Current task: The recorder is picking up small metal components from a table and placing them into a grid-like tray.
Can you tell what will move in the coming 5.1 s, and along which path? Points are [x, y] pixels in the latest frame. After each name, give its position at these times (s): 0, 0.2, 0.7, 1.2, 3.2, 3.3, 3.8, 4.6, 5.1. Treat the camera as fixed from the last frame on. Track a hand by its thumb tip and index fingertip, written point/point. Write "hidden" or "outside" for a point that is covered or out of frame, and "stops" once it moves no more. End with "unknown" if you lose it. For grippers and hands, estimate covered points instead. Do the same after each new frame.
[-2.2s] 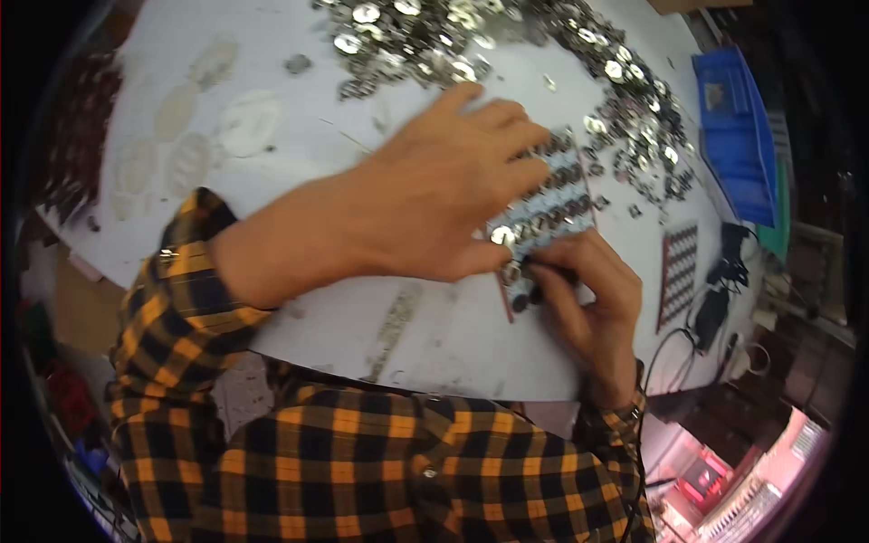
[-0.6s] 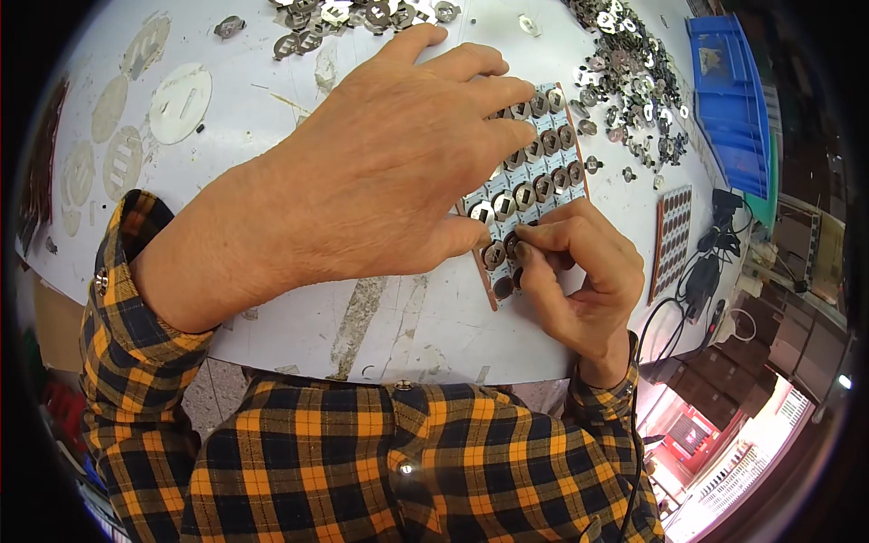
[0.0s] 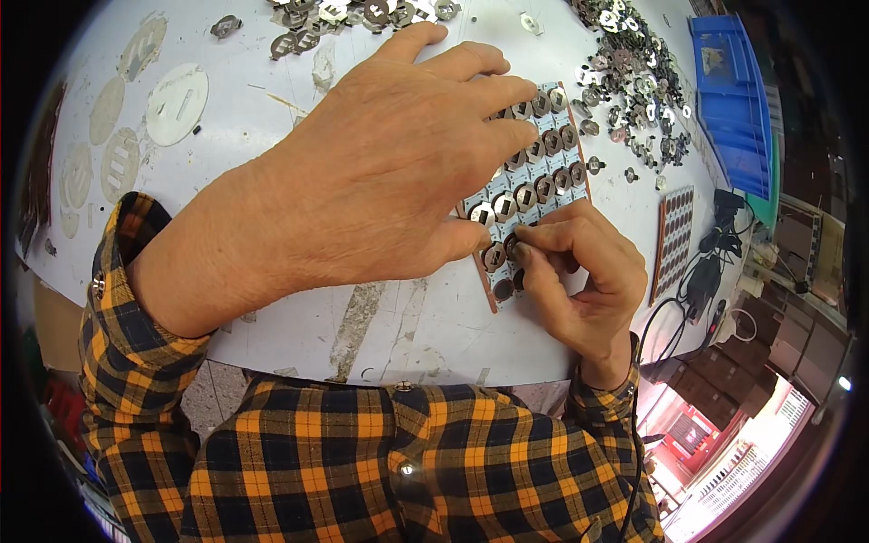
small round metal clip: [515, 247] [511, 248] [482, 234] stops
small round metal clip: [595, 164] [595, 164] [592, 165] [539, 237] [505, 226] stops
small round metal clip: [631, 174] [631, 174] [631, 174] [631, 174] [583, 181] [586, 182] [552, 221] [538, 231] [529, 221]
left hand: [448, 210]/[524, 132] [462, 206]/[518, 136] [430, 213]/[510, 133] [435, 204]/[506, 130] [435, 206]/[511, 128] [435, 205]/[511, 129] [437, 209]/[520, 147] [465, 226]/[526, 151] [460, 233]/[536, 145]
right hand: [533, 250]/[530, 242] [529, 255]/[523, 245] [588, 173]/[595, 160] [559, 223]/[551, 220] [585, 173]/[592, 166] [586, 176]/[592, 166] [555, 219]/[549, 201] [551, 230]/[541, 220] [541, 222]/[538, 204]

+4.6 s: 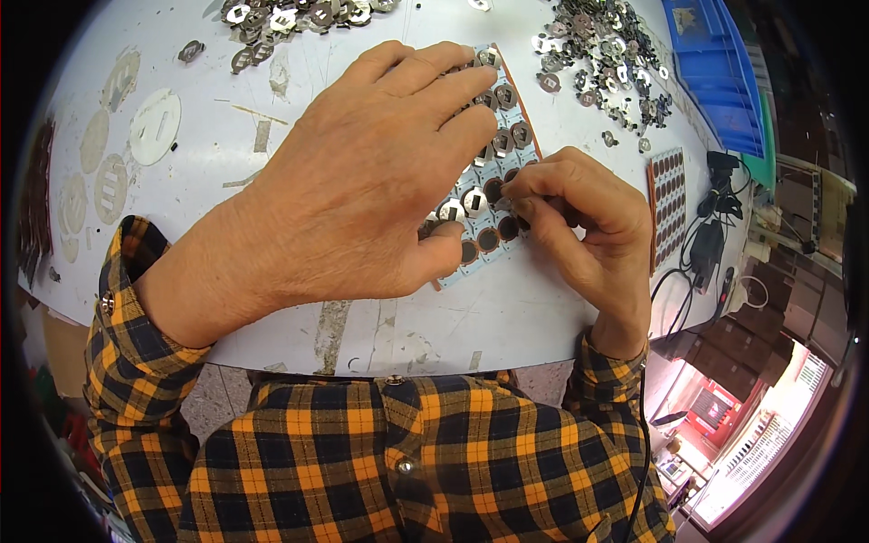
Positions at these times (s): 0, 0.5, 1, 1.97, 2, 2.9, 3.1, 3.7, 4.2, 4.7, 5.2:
small round metal clip: [610, 138] [610, 138] [610, 138] [564, 143] [559, 159] [512, 186] stops
small round metal clip: hidden hidden hidden hidden hidden [610, 137] [602, 141] [580, 151] [580, 169] [549, 176] [536, 177]
left hand: [438, 208]/[486, 123] [435, 216]/[494, 116] [430, 215]/[483, 117] [426, 216]/[481, 118] [426, 216]/[481, 118] [425, 225]/[480, 117] [424, 227]/[477, 120] [425, 224]/[481, 117] stops
right hand: [528, 202]/[516, 193] [518, 196]/[512, 179] [532, 173]/[522, 158] [558, 147]/[556, 129] [562, 158]/[558, 138] [520, 209]/[509, 181] [595, 151]/[597, 134] [593, 153]/[590, 138] [578, 173]/[579, 155] [548, 177]/[550, 165] [544, 182]/[544, 169]

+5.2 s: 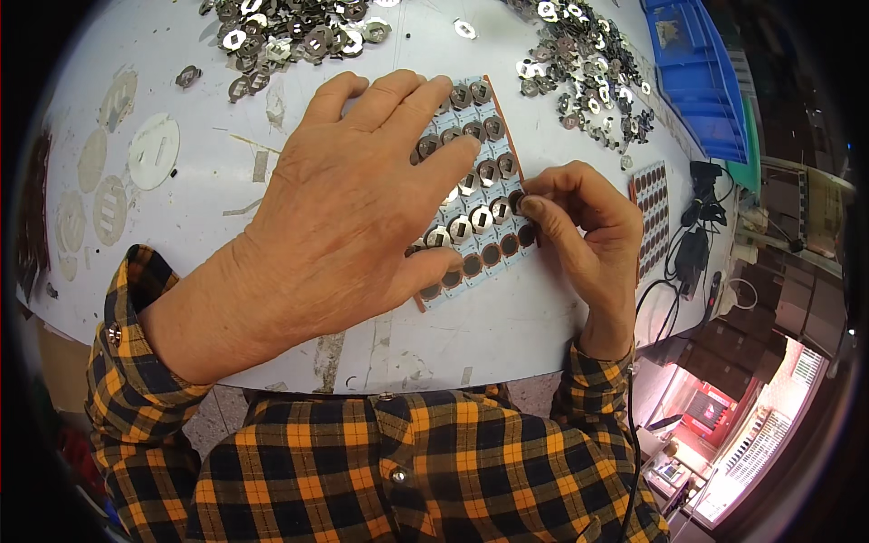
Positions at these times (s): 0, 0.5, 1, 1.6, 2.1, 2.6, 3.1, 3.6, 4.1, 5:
light blue grid tray board: [445, 190] [441, 186] [437, 184] [433, 169] [435, 172] stops
small round metal clip: [520, 201] [519, 203] [511, 174] stops
small round metal clip: hidden hidden hidden [531, 152] [447, 274] [428, 270] [427, 268] [433, 265] [439, 267] [430, 267]
left hand: [419, 243]/[469, 143] [420, 256]/[472, 147] [430, 251]/[456, 142] [422, 231]/[453, 120] [375, 233]/[454, 122] [388, 228]/[471, 121] [387, 222]/[464, 114] [387, 214]/[456, 102] [384, 207]/[446, 93] [377, 228]/[449, 119]
right hand: [528, 204]/[528, 191] [519, 213]/[523, 205] [569, 111]/[550, 81] [540, 171]/[537, 151] [463, 267]/[453, 249] [445, 275]/[441, 261] [446, 277]/[448, 267] [451, 265]/[454, 252] [465, 267]/[465, 254] [473, 250]/[463, 238]

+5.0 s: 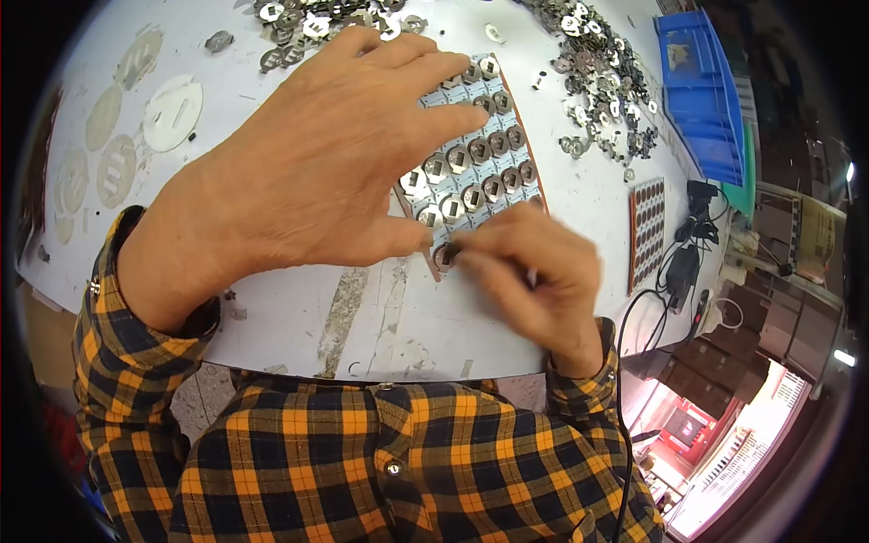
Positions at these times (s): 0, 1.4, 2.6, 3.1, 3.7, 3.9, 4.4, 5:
small round metal clip: hidden [533, 209] [469, 248] stops
small round metal clip: hidden [567, 160] [567, 160] [571, 153] [495, 228] [493, 242] [488, 234] [487, 238]
left hand: [392, 215]/[477, 116] [394, 223]/[475, 118] [403, 222]/[483, 118] [399, 216]/[482, 116] [415, 221]/[494, 119] [419, 227]/[501, 122] [409, 216]/[488, 119] [408, 213]/[487, 117]
right hand: [484, 244]/[477, 231] [540, 210]/[535, 186] [484, 257]/[477, 242] [577, 166]/[571, 151] [511, 227]/[513, 225] [507, 239]/[511, 232] [500, 236]/[502, 221] [494, 246]/[492, 230]

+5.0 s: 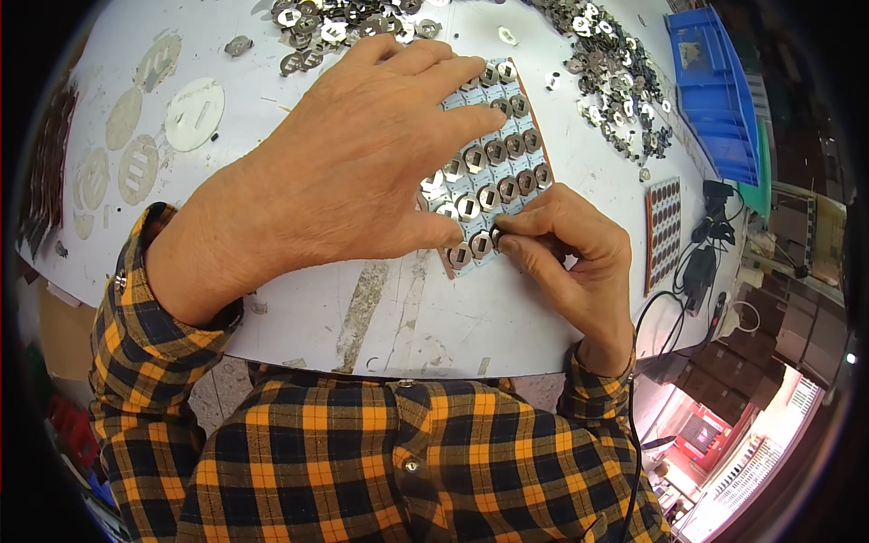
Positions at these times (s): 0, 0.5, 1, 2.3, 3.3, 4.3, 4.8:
light blue grid tray board: [478, 160] [473, 163] [470, 162] [473, 165] [460, 165] stops
small round metal clip: hidden [556, 83] [547, 237] [511, 234] [506, 230] stops
small round metal clip: hidden hidden hidden hidden [564, 152] [530, 222] [526, 220]
left hand: [425, 213]/[498, 119] [416, 209]/[488, 122] [433, 217]/[501, 117] [431, 206]/[497, 123] [450, 210]/[517, 154] [453, 238]/[524, 148] [451, 243]/[521, 148]
right hand: [509, 245]/[506, 229] [560, 94]/[561, 77] [557, 221]/[534, 222] [513, 246]/[508, 226] [567, 162]/[567, 140] [536, 229]/[534, 209] [530, 224]/[529, 209]

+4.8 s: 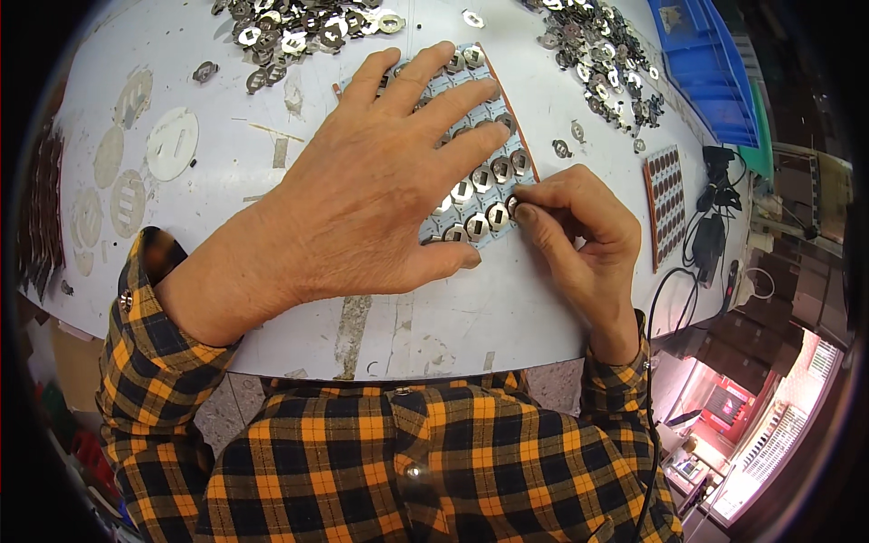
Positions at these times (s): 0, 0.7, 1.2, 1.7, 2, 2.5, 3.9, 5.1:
light blue grid tray board: [443, 152] [443, 152] [441, 155] [443, 154] [444, 154] [445, 154] [435, 160] [388, 104]
small round metal clip: [561, 148] [557, 147] [550, 183] [558, 208] [537, 204] [534, 200] [520, 211] hidden
left hand: [443, 239]/[502, 132] [437, 239]/[497, 134] [437, 241]/[497, 136] [438, 239]/[499, 134] [437, 235]/[500, 134] [440, 236]/[499, 136] [436, 231]/[493, 142] [413, 187]/[353, 46]
right hand: [524, 211]/[520, 195] [569, 159]/[566, 136] [562, 191]/[553, 168] [563, 214]/[564, 203] [549, 208]/[541, 194] [541, 202]/[542, 194] [524, 220]/[525, 201] [595, 195]/[584, 186]

